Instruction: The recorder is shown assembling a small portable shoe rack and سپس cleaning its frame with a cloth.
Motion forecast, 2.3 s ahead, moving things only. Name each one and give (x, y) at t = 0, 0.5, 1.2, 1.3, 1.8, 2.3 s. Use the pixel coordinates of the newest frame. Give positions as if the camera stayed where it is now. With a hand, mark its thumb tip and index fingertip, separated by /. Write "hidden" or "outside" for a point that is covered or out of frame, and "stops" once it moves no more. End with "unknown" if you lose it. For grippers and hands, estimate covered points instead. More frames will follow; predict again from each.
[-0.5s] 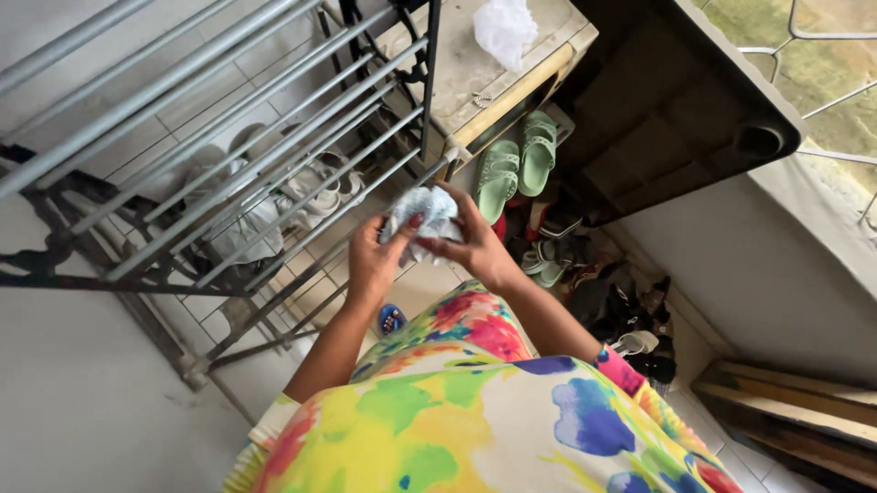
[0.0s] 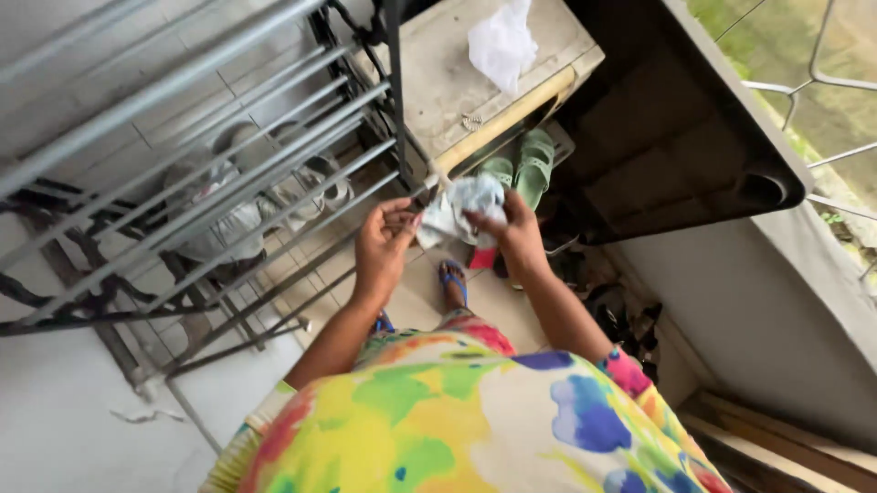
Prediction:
light blue cleaning cloth: (462, 210) (464, 107) (440, 84) stops
left hand: (417, 222)/(410, 205) (455, 173)/(444, 136) (453, 179)/(438, 149) (453, 179)/(439, 151) (458, 157)/(462, 161) (578, 199)/(569, 138)
right hand: (469, 222)/(482, 199) (472, 112)/(483, 101) (463, 97)/(475, 84) (470, 94)/(484, 81) (534, 137)/(531, 159) (548, 204)/(510, 201)

